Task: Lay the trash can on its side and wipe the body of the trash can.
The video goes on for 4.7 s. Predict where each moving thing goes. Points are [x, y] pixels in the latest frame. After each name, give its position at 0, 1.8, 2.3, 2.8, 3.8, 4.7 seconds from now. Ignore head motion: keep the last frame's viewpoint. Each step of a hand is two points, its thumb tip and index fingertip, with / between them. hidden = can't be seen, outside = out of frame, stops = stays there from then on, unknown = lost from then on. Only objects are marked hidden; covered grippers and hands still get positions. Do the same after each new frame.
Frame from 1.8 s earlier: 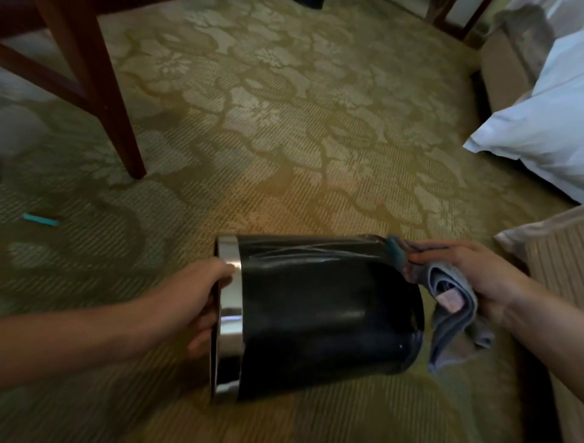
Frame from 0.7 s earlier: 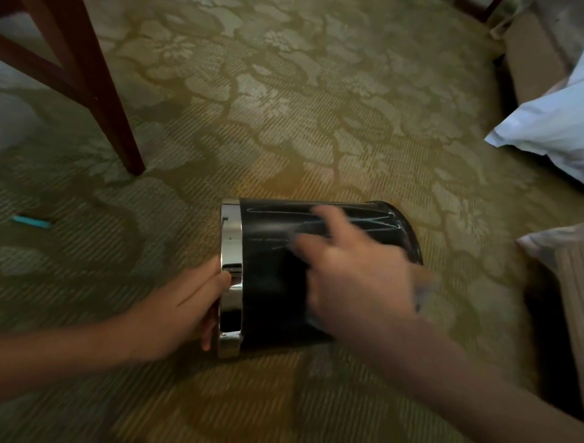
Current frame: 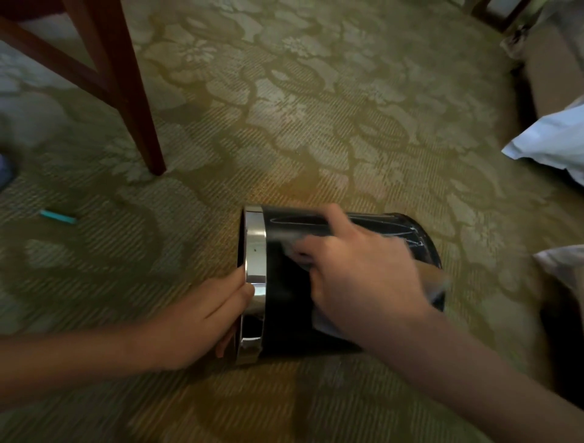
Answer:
black trash can with chrome rim: [338, 283] [343, 289] [341, 296] [339, 302] [350, 314] [346, 312]
gray cleaning cloth: [328, 320] [435, 273] [440, 289] [445, 294] [396, 292] [346, 293]
right hand: [304, 271]/[294, 248] [322, 258]/[316, 238] [427, 240]/[414, 230] [429, 243]/[408, 234] [272, 296]/[261, 265] [321, 243]/[316, 228]

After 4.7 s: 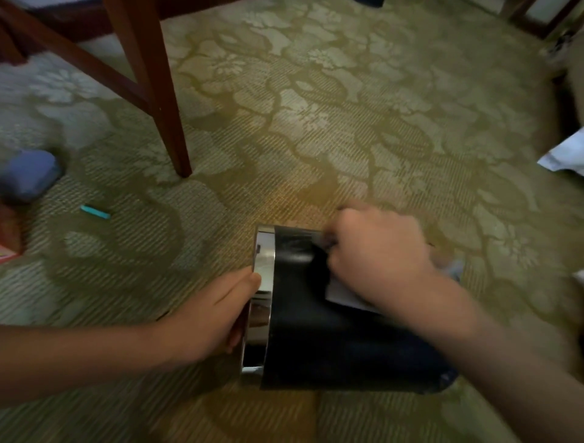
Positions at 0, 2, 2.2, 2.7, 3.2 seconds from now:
black trash can with chrome rim: [349, 312] [348, 330] [341, 330] [354, 337] [355, 348]
gray cleaning cloth: [351, 294] [475, 309] [350, 317] [392, 311] [478, 332]
left hand: [261, 272]/[258, 309] [246, 317]/[251, 340] [238, 325]/[241, 342] [258, 324]/[253, 344] [253, 307]/[258, 344]
right hand: [328, 243]/[324, 229] [428, 261]/[415, 254] [323, 260]/[318, 243] [363, 255]/[357, 240] [430, 286]/[407, 279]

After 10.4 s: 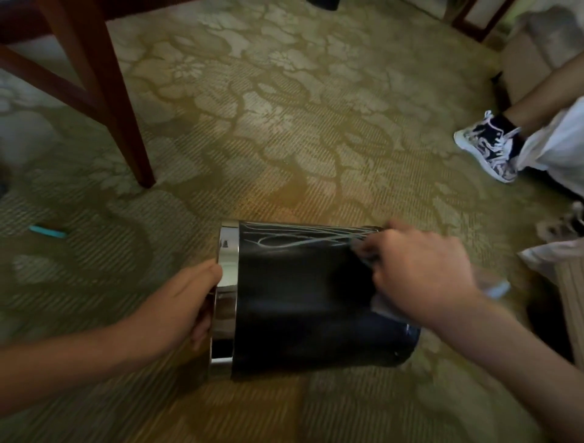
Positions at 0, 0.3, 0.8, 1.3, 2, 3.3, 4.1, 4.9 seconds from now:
black trash can with chrome rim: [312, 300] [311, 300] [313, 305] [315, 307] [314, 307] [316, 321] [310, 249] [312, 253]
gray cleaning cloth: [388, 306] [333, 312] [351, 315] [398, 277] [396, 271] [431, 313] [396, 287] [373, 282]
left hand: [225, 260]/[226, 300] [224, 261]/[227, 300] [222, 285]/[224, 320] [215, 299]/[226, 299] [220, 283]/[224, 318] [222, 281]/[220, 310] [239, 257]/[234, 284] [243, 275]/[240, 304]
right hand: [371, 259]/[364, 241] [314, 259]/[302, 245] [329, 262]/[311, 246] [285, 276]/[280, 252] [288, 266]/[280, 246] [399, 261]/[390, 244] [384, 247]/[372, 232] [275, 298]/[273, 252]

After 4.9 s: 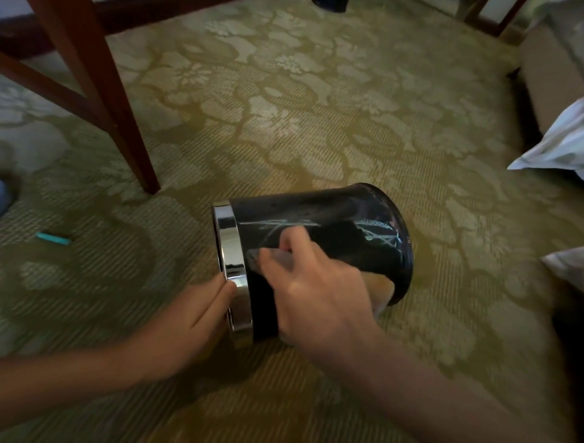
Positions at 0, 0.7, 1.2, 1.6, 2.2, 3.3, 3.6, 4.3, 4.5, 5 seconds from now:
black trash can with chrome rim: [310, 260] [301, 258] [296, 257] [298, 258] [308, 267] [320, 292] [318, 296] [313, 276] [309, 274] [306, 268]
gray cleaning cloth: [376, 292] [433, 257] [422, 243] [330, 266] [383, 259] [385, 302] [399, 295] [444, 301] [451, 302] [467, 301]
left hand: [237, 285]/[234, 315] [238, 277]/[245, 305] [238, 270]/[233, 303] [238, 281]/[243, 309] [240, 302]/[243, 313] [265, 361]/[271, 364] [260, 357]/[257, 361] [242, 299]/[253, 295] [237, 293]/[246, 291] [234, 281]/[242, 282]
right hand: [272, 308]/[269, 260] [333, 235]/[327, 217] [326, 219]/[322, 208] [316, 220]/[310, 207] [271, 252]/[266, 230] [257, 311]/[255, 275] [386, 242]/[376, 225] [332, 292]/[328, 245] [343, 286]/[335, 243] [362, 276]/[356, 239]

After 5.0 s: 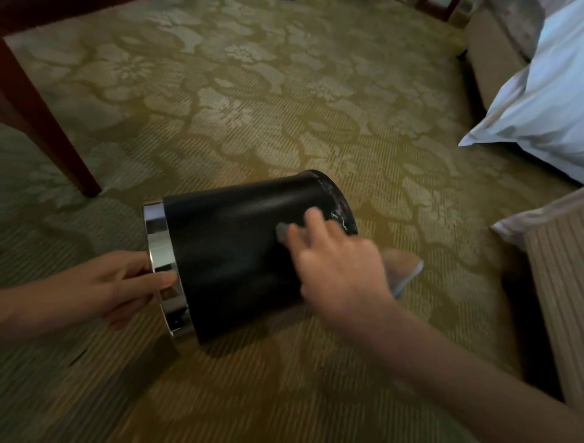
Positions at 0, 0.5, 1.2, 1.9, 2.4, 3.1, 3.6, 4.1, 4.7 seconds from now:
black trash can with chrome rim: [249, 256] [249, 255] [249, 254] [254, 291] [263, 299] [266, 310] [271, 308] [270, 311] [265, 287]
gray cleaning cloth: [399, 269] [419, 268] [419, 245] [328, 317] [348, 289] [345, 265] [293, 274] [312, 258] [344, 248]
left hand: [167, 276]/[184, 277] [164, 272]/[179, 274] [173, 271]/[195, 274] [187, 319]/[196, 331] [198, 385]/[214, 364] [205, 407]/[224, 380] [210, 413]/[197, 392] [209, 398]/[219, 369] [190, 326]/[178, 333]
right hand: [301, 257]/[293, 221] [328, 252]/[326, 220] [337, 223]/[336, 205] [319, 277]/[311, 247] [335, 261]/[327, 227] [337, 220]/[336, 208] [193, 268]/[197, 249] [220, 246]/[223, 231] [342, 215]/[344, 200]

